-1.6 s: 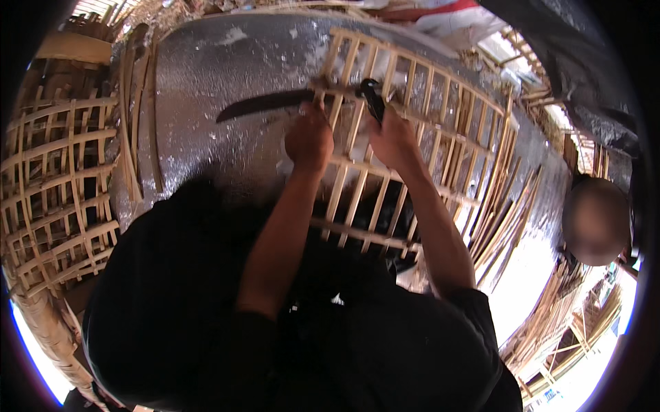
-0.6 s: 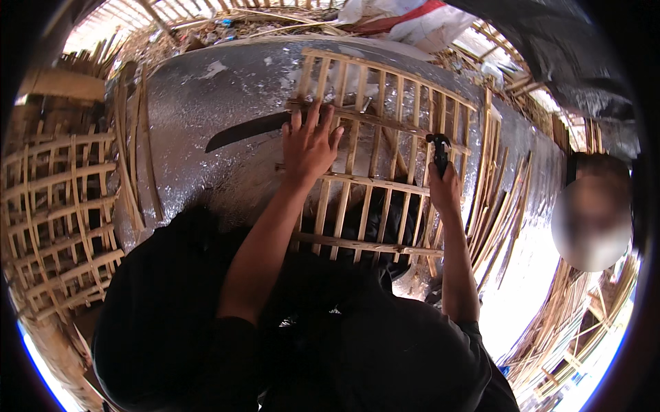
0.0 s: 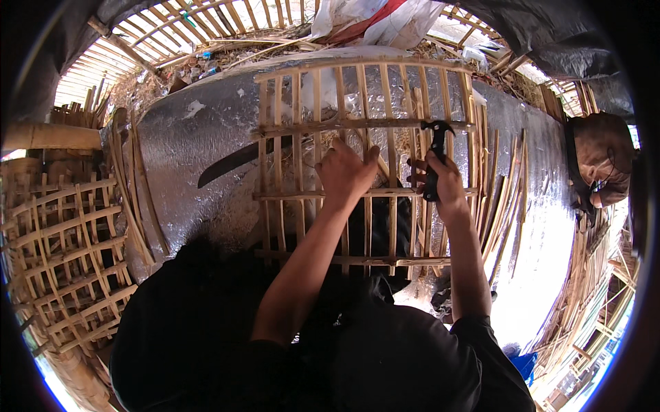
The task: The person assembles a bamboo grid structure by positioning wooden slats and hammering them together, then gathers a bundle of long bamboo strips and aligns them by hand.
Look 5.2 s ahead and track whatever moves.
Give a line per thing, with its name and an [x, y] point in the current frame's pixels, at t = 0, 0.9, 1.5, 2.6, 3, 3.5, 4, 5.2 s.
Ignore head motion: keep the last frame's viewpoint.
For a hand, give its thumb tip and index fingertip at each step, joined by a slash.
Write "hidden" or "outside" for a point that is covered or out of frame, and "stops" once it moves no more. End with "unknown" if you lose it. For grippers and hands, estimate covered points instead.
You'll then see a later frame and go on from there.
bamboo slat grid panel: [365, 160] [201, 52] [42, 128] [220, 85] [259, 106] [252, 126] [241, 135] [226, 131]
black claw hammer: [436, 149] [447, 199] [441, 192] [438, 192] [439, 196] [441, 200] [394, 174] [326, 162]
left hand: [374, 151]/[338, 143] [179, 30]/outside unknown
right hand: [429, 154]/[424, 155] [439, 202]/[437, 210] [433, 198]/[431, 201] [431, 198]/[429, 205] [432, 204]/[430, 208] [433, 207]/[430, 213] [383, 187]/[393, 180] [329, 170]/[329, 155]

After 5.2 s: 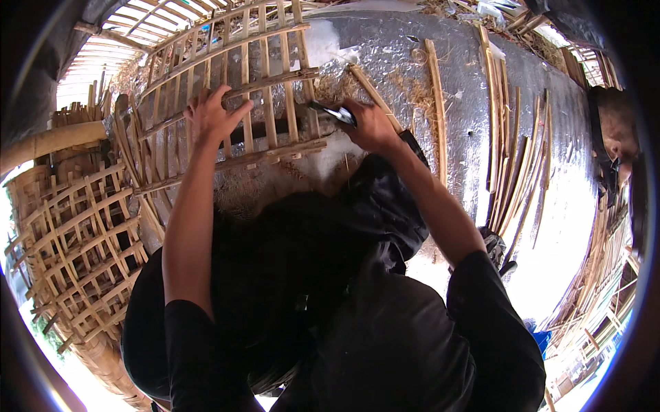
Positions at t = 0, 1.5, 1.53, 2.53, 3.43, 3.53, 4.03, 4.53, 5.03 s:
bamboo slat grid panel: [229, 93] [257, 86] [255, 87] [252, 93] [269, 90] [263, 94] [266, 89] stops
black claw hammer: [338, 114] [376, 140] [369, 141] [359, 146] [391, 149] [371, 148] [346, 149] [357, 149] [368, 149]
left hand: [253, 106]/[231, 91] [285, 89]/[261, 76] [283, 89]/[260, 77] [281, 90]/[258, 78] [297, 91]/[272, 79] stops
right hand: [342, 122]/[340, 106] [375, 153]/[376, 154] [374, 154]/[375, 155] [357, 165]/[370, 147] [387, 163]/[397, 145] [373, 168]/[382, 139] [348, 172]/[362, 144] [357, 169]/[372, 144] [365, 164]/[379, 149]

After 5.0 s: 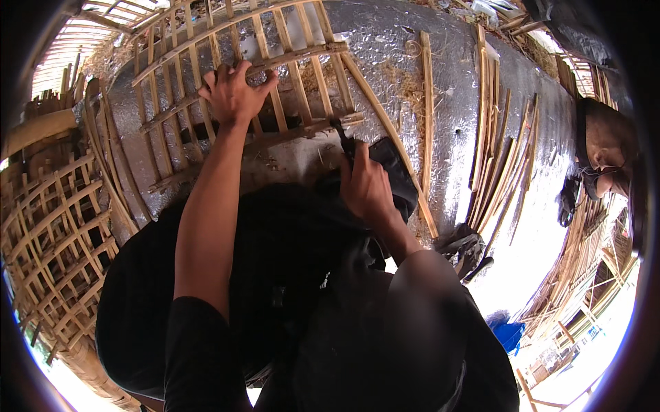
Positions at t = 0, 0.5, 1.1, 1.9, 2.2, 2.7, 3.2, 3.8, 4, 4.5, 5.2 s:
bamboo slat grid panel: [240, 74] [238, 76] [237, 73] [252, 65] [257, 65] [250, 71] stops
black claw hammer: [346, 143] [351, 140] [369, 126] [368, 140] [359, 128] [388, 137] [346, 139] [357, 145] [354, 131] [356, 132] [305, 143]
left hand: [272, 78]/[246, 68] [272, 78]/[247, 67] [271, 76]/[244, 64] [291, 65]/[265, 53] [296, 65]/[269, 48] [292, 69]/[264, 52] [292, 69]/[264, 52] [292, 66]/[266, 49] [294, 66]/[267, 50] [297, 63]/[270, 47] [299, 61]/[271, 42]
right hand: [343, 159]/[358, 144] [355, 154]/[374, 140] [350, 158]/[360, 137] [364, 159]/[370, 156] [365, 134]/[367, 132] [365, 147]/[366, 144] [333, 158]/[347, 153] [333, 158]/[349, 146] [333, 153]/[350, 142] [342, 145]/[363, 130] [310, 156]/[317, 130]

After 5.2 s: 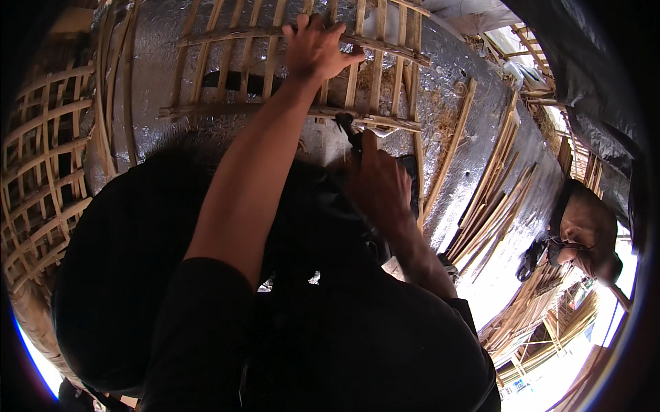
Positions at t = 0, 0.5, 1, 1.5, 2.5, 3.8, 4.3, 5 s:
bamboo slat grid panel: [301, 44] [293, 46] [297, 44] [293, 45] [299, 43] [328, 52] stops
black claw hammer: [354, 138] [380, 121] [370, 147] [405, 137] [388, 129] [388, 145] [435, 154] [427, 150]
left hand: [358, 55]/[339, 26] [364, 58]/[344, 27] [368, 58]/[347, 26] [369, 52]/[348, 20] [368, 54]/[345, 23] [365, 57]/[363, 39] stops
right hand: [354, 152]/[370, 130] [371, 138]/[387, 128] [375, 159]/[383, 135] [377, 144]/[392, 125] [354, 160]/[368, 150] [382, 159]/[382, 164] [401, 160]/[385, 171] [392, 152]/[385, 155]

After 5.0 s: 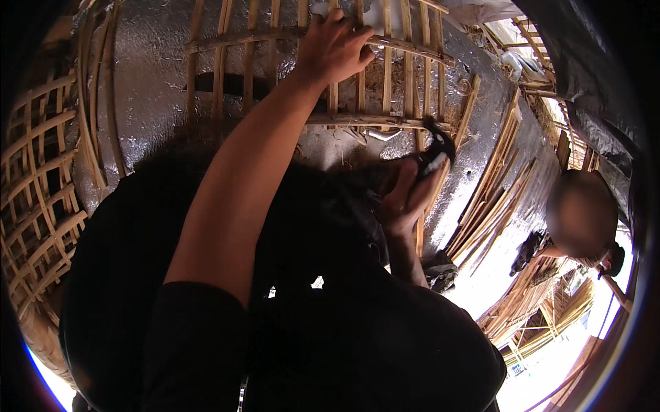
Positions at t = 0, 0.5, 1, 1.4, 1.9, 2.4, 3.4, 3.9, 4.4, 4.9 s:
bamboo slat grid panel: [325, 43] [324, 40] [329, 43] [331, 37] [338, 36] [337, 41] [327, 49] [332, 49] [335, 44] [362, 47]
black claw hammer: [433, 157] [408, 135] [381, 139] [397, 148] [346, 168] [365, 150] [383, 164] [398, 148] [414, 156] [396, 151]
left hand: [369, 53]/[368, 30] [372, 53]/[376, 26] [372, 38]/[365, 13] [339, 37]/[315, 21] [350, 40]/[328, 26] [350, 39]/[336, 23] [344, 48]/[328, 28] [351, 47]/[335, 24] [345, 49]/[328, 29] [379, 47]/[359, 26]
right hand: [397, 158]/[389, 160] [357, 167]/[373, 152] [361, 160]/[383, 142] [380, 165]/[382, 162] [356, 180]/[371, 157] [352, 176]/[378, 146] [376, 176]/[394, 157] [362, 176]/[369, 166] [387, 179]/[399, 161] [377, 174]/[386, 167]

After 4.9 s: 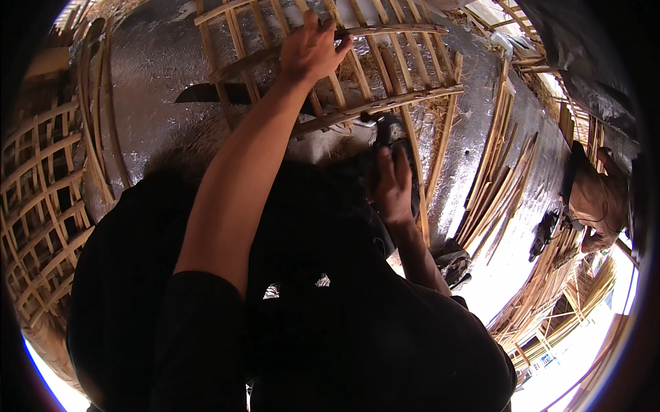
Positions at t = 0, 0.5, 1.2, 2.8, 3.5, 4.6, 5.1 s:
black claw hammer: [385, 138] [369, 131] [413, 122] [324, 143] [375, 120] [406, 120] [415, 135]
right hand: [368, 164]/[377, 156] [363, 160]/[366, 155] [365, 152]/[374, 140] [326, 170]/[343, 150] [350, 161]/[359, 147] [384, 140]/[395, 132] [371, 155]/[380, 143]

